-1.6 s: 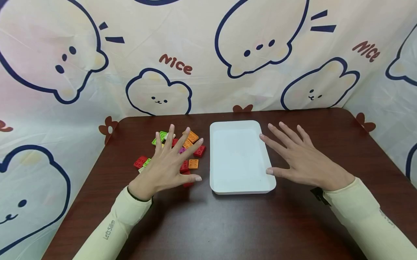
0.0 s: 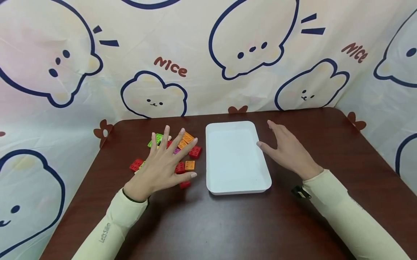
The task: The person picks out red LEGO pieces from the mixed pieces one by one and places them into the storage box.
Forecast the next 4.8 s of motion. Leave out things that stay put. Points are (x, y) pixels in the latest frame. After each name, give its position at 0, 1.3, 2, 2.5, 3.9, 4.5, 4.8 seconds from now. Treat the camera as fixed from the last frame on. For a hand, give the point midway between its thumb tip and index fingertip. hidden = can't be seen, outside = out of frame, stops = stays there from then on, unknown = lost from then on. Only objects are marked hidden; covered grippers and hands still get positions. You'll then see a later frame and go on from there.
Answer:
right hand: (259, 132) (251, 140) (254, 143) stops

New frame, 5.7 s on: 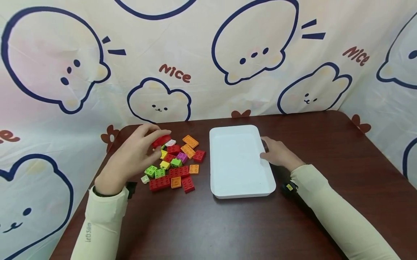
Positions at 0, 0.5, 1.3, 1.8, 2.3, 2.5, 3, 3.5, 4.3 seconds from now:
red LEGO brick: (161, 141) (180, 131) (213, 119) (218, 114) (226, 111) (229, 108) (242, 105) (250, 110) (250, 122)
left hand: (160, 144) (180, 133) (212, 120) (218, 116) (226, 112) (230, 110) (243, 105) (250, 110) (248, 124)

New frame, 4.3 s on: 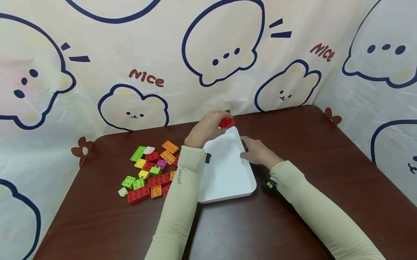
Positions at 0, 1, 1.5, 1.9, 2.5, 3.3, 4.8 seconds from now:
red LEGO brick: (227, 123) (227, 136) (226, 139) stops
left hand: (226, 125) (224, 138) (224, 141) (223, 142) (226, 137) (221, 115) (162, 121)

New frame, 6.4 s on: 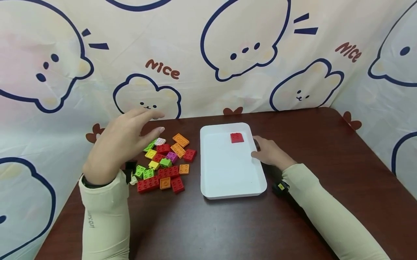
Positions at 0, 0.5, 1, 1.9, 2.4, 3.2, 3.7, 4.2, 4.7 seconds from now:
red LEGO brick: (163, 149) (163, 149) (163, 149) (163, 149) (165, 148) (165, 147) (165, 147) (165, 143) (163, 135)
left hand: (160, 124) (161, 130) (161, 137) (164, 145) (164, 148) (163, 149) (163, 149) (164, 145) (164, 138)

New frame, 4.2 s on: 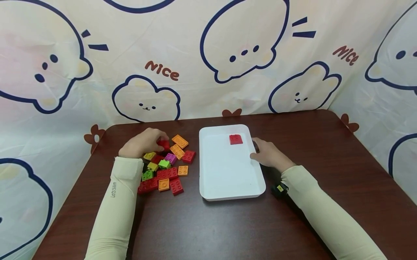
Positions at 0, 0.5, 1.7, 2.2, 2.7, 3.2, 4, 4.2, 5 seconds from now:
red LEGO brick: (164, 144) (163, 137) (163, 123) (163, 121) (176, 117) (188, 112) (212, 110) (217, 108) (236, 106)
left hand: (163, 146) (163, 139) (165, 124) (166, 122) (177, 118) (189, 115) (213, 112) (218, 110) (238, 107)

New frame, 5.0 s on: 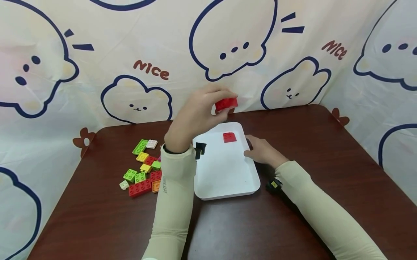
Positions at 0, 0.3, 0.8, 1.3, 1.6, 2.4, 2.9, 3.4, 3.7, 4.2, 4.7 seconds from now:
red LEGO brick: (226, 104) (223, 112) (220, 121) (217, 129) (216, 134) (217, 138) stops
left hand: (229, 105) (224, 113) (218, 126) (214, 134) (215, 137) (215, 140) (215, 141) (216, 141) (217, 138) (214, 121) (194, 110)

